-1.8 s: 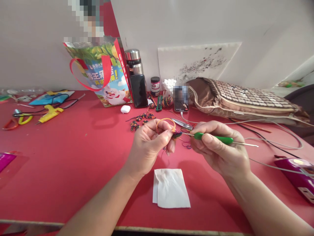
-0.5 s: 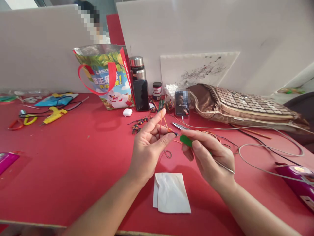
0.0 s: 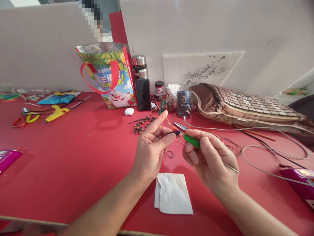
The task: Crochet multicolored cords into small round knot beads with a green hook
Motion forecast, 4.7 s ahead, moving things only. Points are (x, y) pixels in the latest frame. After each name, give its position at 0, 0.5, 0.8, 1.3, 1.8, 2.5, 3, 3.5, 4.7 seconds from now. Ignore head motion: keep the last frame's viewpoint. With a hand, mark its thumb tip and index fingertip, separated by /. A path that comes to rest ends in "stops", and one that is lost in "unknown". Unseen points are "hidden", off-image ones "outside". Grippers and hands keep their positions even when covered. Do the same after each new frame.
green-handled crochet hook: (197, 144) (197, 152) (203, 154) (204, 146) (204, 144) (204, 144) (205, 145) (206, 148) (197, 143)
multicolored cord with knot bead in progress: (177, 133) (178, 137) (182, 139) (183, 138) (182, 136) (181, 136) (182, 137) (184, 138) (180, 135)
left hand: (181, 133)/(168, 111) (182, 136)/(171, 113) (184, 139)/(173, 113) (185, 137)/(173, 114) (185, 136)/(172, 113) (183, 135)/(170, 112) (183, 136)/(171, 111) (183, 137)/(172, 111) (181, 133)/(166, 108)
right hand: (201, 137)/(190, 133) (189, 150)/(186, 135) (184, 146)/(181, 139) (193, 138)/(187, 139) (194, 131)/(191, 142) (194, 133)/(190, 142) (195, 133)/(189, 140) (196, 137)/(185, 135) (195, 139)/(186, 133)

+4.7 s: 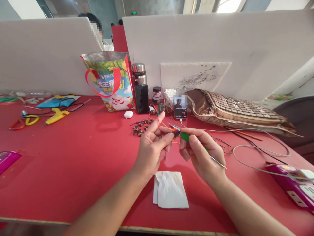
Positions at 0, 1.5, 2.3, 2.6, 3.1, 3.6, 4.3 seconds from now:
green-handled crochet hook: (190, 140) (191, 140) (179, 144) (175, 141) (176, 145) (164, 140) (163, 143)
multicolored cord with knot bead in progress: (176, 134) (175, 129) (167, 134) (164, 133) (166, 135) (157, 126) (158, 127)
left hand: (177, 131)/(164, 110) (181, 126)/(161, 103) (172, 129)/(153, 115) (170, 128)/(154, 116) (172, 129)/(157, 115) (162, 122)/(148, 109) (161, 125)/(155, 112)
right hand: (189, 137)/(181, 132) (188, 134)/(180, 127) (175, 143)/(168, 133) (166, 143)/(168, 131) (161, 154)/(171, 162) (170, 144)/(170, 148) (169, 148)/(166, 146)

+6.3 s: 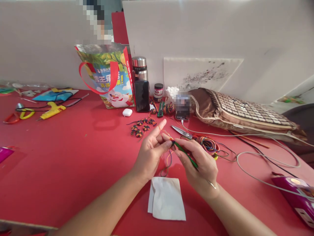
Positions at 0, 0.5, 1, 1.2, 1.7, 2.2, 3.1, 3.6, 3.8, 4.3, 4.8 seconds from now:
green-handled crochet hook: (186, 155) (185, 146) (186, 146) (186, 146) (187, 146) (188, 145) (187, 153) (188, 147) stops
multicolored cord with knot bead in progress: (172, 142) (169, 140) (167, 138) (167, 137) (165, 135) (166, 136) (169, 140) (165, 137) stops
left hand: (177, 139)/(164, 120) (171, 138)/(158, 119) (169, 136)/(157, 117) (168, 135)/(157, 115) (167, 134)/(156, 114) (168, 134)/(157, 113) (171, 139)/(161, 119) (166, 136)/(158, 117) (166, 136)/(159, 117) (166, 135)/(158, 114) (165, 134)/(158, 114)
right hand: (176, 150)/(172, 142) (179, 145)/(176, 139) (184, 146)/(177, 138) (184, 145)/(177, 137) (186, 146)/(179, 137) (186, 145)/(179, 136) (179, 151)/(173, 138) (183, 148)/(177, 138) stops

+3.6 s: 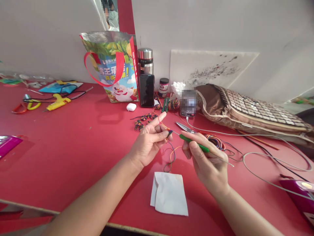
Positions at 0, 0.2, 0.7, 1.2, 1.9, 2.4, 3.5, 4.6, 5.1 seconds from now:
green-handled crochet hook: (194, 143) (195, 143) (195, 143) (195, 144) (196, 144) (196, 144) (200, 145) (198, 140) (200, 136)
multicolored cord with knot bead in progress: (170, 132) (170, 132) (169, 131) (169, 132) (168, 131) (167, 131) (163, 139) (169, 142) (173, 131)
left hand: (171, 132)/(163, 112) (171, 131)/(164, 112) (171, 130)/(163, 109) (170, 129)/(163, 109) (170, 129)/(164, 108) (169, 129)/(165, 108) (163, 138)/(176, 124) (171, 140)/(182, 124) (177, 130)/(174, 111)
right hand: (189, 144)/(183, 133) (190, 143)/(182, 134) (190, 143)/(184, 133) (190, 144)/(185, 133) (190, 144)/(184, 133) (191, 144)/(184, 134) (195, 143)/(187, 139) (196, 135)/(188, 136) (196, 130)/(189, 128)

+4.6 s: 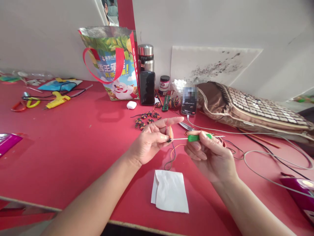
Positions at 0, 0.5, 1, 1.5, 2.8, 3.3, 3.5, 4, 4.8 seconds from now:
green-handled crochet hook: (200, 138) (202, 134) (202, 138) (203, 140) (209, 145) (213, 146) (215, 147) (214, 145) (207, 143)
multicolored cord with knot bead in progress: (170, 140) (174, 129) (175, 132) (176, 134) (171, 136) (171, 145) (172, 149) (172, 146) (179, 145)
left hand: (172, 138)/(183, 122) (178, 128)/(175, 108) (179, 129)/(173, 108) (183, 130)/(171, 106) (177, 139)/(181, 118) (172, 148)/(191, 132) (172, 152)/(196, 138) (171, 151)/(192, 132) (182, 147)/(190, 125)
right hand: (197, 133)/(189, 134) (198, 128)/(191, 126) (198, 134)/(191, 132) (199, 134)/(191, 132) (207, 140)/(195, 135) (214, 140)/(199, 140) (216, 140)/(200, 142) (212, 138)/(199, 138) (207, 136)/(195, 137)

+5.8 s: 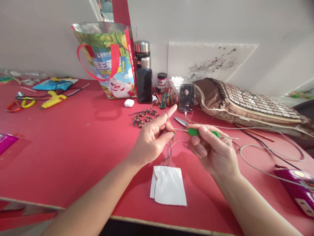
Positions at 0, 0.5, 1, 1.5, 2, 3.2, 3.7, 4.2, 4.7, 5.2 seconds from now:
green-handled crochet hook: (203, 133) (197, 133) (194, 135) (188, 142) (178, 135) (181, 142) (180, 140) (178, 143) (178, 143) (179, 138)
multicolored cord with knot bead in progress: (173, 133) (175, 133) (170, 129) (168, 129) (162, 127) (166, 131) (164, 130) (165, 132) (165, 132) (163, 129)
left hand: (178, 132)/(181, 109) (179, 128)/(174, 112) (174, 126)/(166, 107) (172, 123)/(166, 105) (165, 119)/(160, 105) (169, 124)/(168, 112) (168, 123)/(167, 111) (170, 127)/(170, 114) (170, 125)/(165, 111) (167, 123)/(163, 108)
right hand: (198, 126)/(191, 126) (191, 127)/(184, 127) (188, 131)/(182, 125) (180, 140)/(173, 128) (171, 143)/(170, 121) (184, 109)/(184, 96) (170, 139)/(166, 121) (175, 131)/(173, 117) (166, 138)/(162, 126) (170, 133)/(167, 129)

